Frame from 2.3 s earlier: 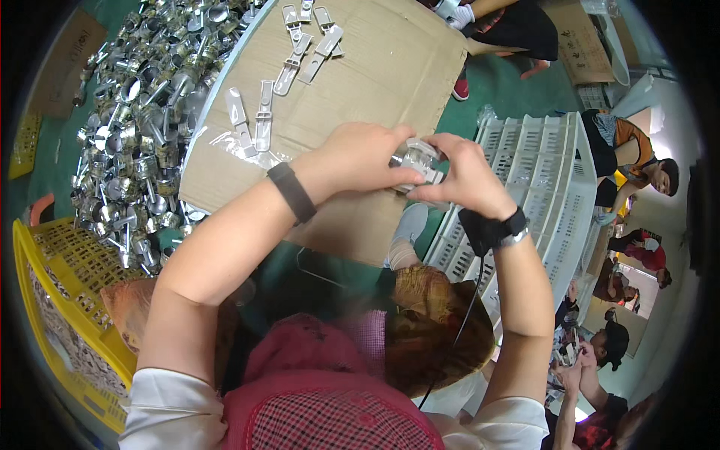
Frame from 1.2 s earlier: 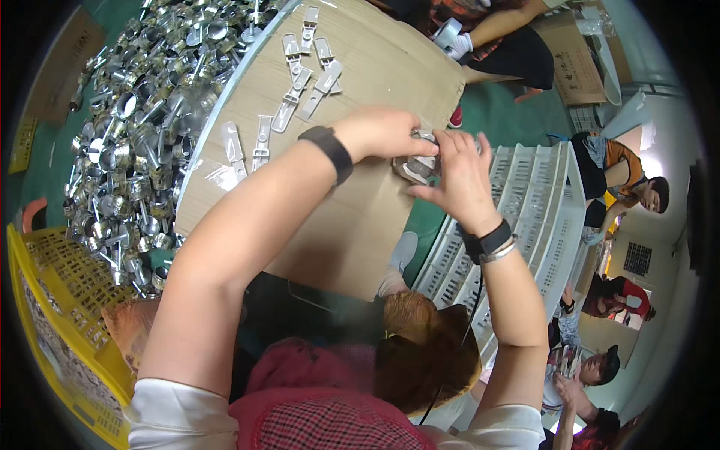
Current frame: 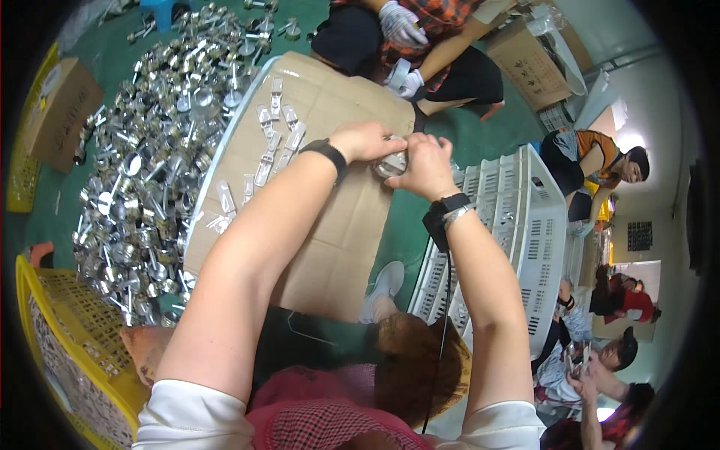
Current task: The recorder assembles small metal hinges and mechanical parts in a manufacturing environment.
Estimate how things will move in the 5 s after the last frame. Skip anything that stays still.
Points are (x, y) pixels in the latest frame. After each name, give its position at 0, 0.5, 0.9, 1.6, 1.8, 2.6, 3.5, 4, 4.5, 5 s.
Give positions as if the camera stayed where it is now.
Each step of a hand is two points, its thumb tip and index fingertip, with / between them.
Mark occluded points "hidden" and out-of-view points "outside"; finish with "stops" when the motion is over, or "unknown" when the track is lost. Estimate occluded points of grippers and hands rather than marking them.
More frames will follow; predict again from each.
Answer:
metal hub assembly with stem and grey hinged prongs: (391, 160) (381, 210) (364, 245) (323, 275) (318, 271) (316, 268) (315, 268) (315, 270) (331, 278) (343, 273)
left hand: (403, 148)/(389, 141) (394, 194)/(382, 180) (379, 236)/(364, 218) (331, 259)/(332, 233) (324, 254)/(325, 234) (322, 251)/(325, 231) (323, 250)/(326, 230) (325, 252)/(327, 232) (337, 260)/(336, 241) (337, 261)/(334, 243)
right hand: (393, 181)/(404, 146) (384, 234)/(397, 198) (366, 273)/(378, 240) (335, 294)/(345, 270) (328, 290)/(338, 268) (328, 288)/(336, 265) (329, 288)/(335, 265) (331, 289)/(336, 265) (340, 295)/(347, 270) (353, 246)/(373, 204)

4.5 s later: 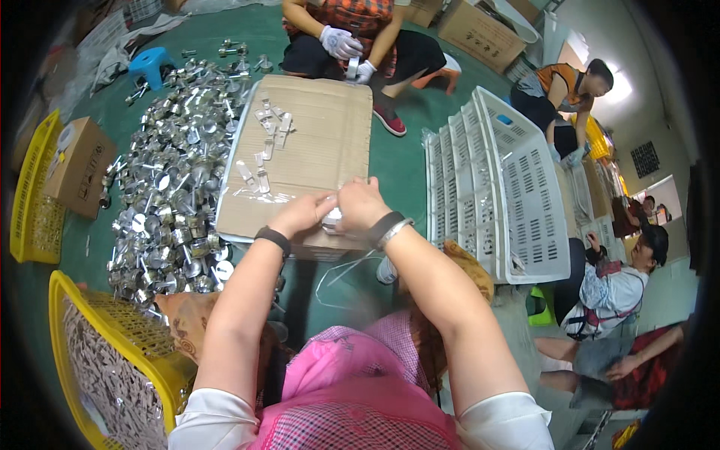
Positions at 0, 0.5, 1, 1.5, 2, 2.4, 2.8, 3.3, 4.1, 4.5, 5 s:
metal hub assembly with stem and grey hinged prongs: (333, 219) (342, 215) (343, 210) (333, 219) (333, 217) (333, 215) (331, 215) (332, 218) (333, 216) (347, 215) (406, 210)
right hand: (343, 229)/(344, 209) (339, 180)/(349, 152) (364, 213)/(367, 175) (337, 232)/(338, 196) (336, 230)/(339, 199) (338, 225)/(343, 198) (336, 229)/(341, 200) (338, 227)/(339, 198) (337, 227)/(339, 198) (335, 252)/(340, 249) (416, 218)/(396, 220)

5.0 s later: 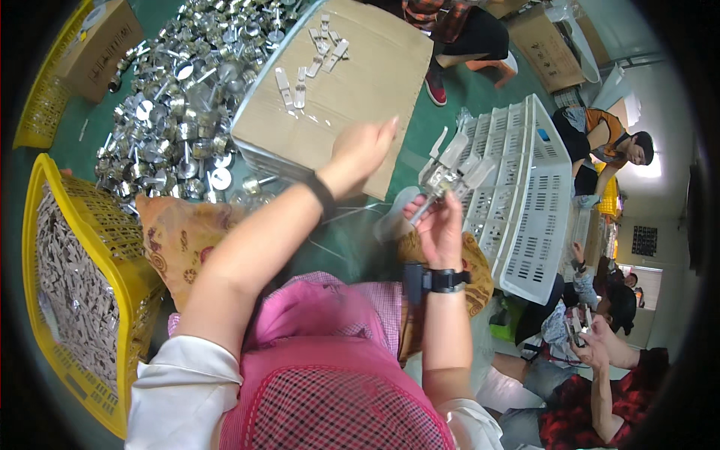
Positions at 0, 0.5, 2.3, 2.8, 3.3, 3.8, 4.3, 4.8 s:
metal hub assembly with stem and grey hinged prongs: (443, 180) (510, 199) (491, 197) (468, 199) (438, 194) (426, 205) (416, 244) (431, 239)
left hand: (402, 129)/(391, 149) (439, 186)/(436, 211) (465, 262)/(454, 266) (451, 291)/(440, 288) (448, 216)/(443, 225) (439, 224)/(435, 218) (429, 229)/(455, 189) (429, 115)/(425, 69)
right hand: (451, 192)/(429, 186) (537, 222)/(486, 212) (470, 220)/(480, 219) (466, 227)/(473, 224) (437, 223)/(443, 208) (428, 234)/(432, 218) (430, 253)/(432, 242) (448, 250)/(454, 241)

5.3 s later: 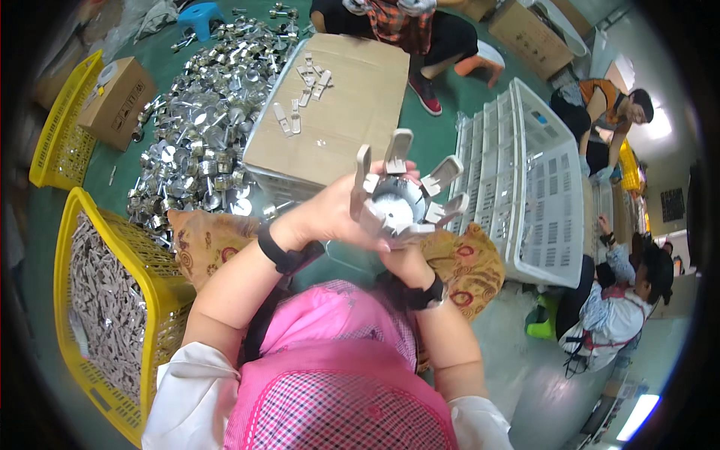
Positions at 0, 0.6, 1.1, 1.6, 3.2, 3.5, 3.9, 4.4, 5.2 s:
metal hub assembly with stem and grey hinged prongs: (396, 205) (402, 214) (428, 223) (435, 232) (411, 226) (418, 214) (407, 200) (389, 177) (415, 168)
left hand: (389, 254)/(408, 156) (397, 250)/(402, 173) (427, 260)/(426, 184) (440, 265)/(437, 197) (389, 247)/(395, 199) (389, 202)/(397, 188) (385, 186)/(401, 200) (370, 155)/(399, 168) (395, 189)/(395, 170)
right hand: (364, 229)/(370, 199) (378, 245)/(408, 173) (397, 260)/(432, 208) (402, 273)/(458, 211) (395, 263)/(407, 209) (427, 238)/(415, 206) (434, 200)/(410, 210) (443, 206)/(412, 197) (417, 213)/(399, 238)

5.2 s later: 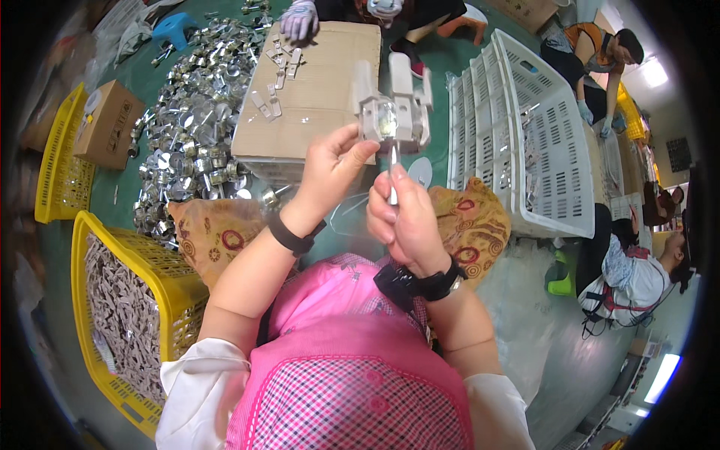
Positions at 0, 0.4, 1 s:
metal hub assembly with stem and grey hinged prongs: (393, 119) (475, 108) (527, 156)
left hand: (374, 144)/(375, 127) (414, 126)/(421, 103) (490, 168)/(488, 130)
right hand: (402, 164)/(386, 193) (487, 146)/(486, 171) (517, 199)/(512, 228)

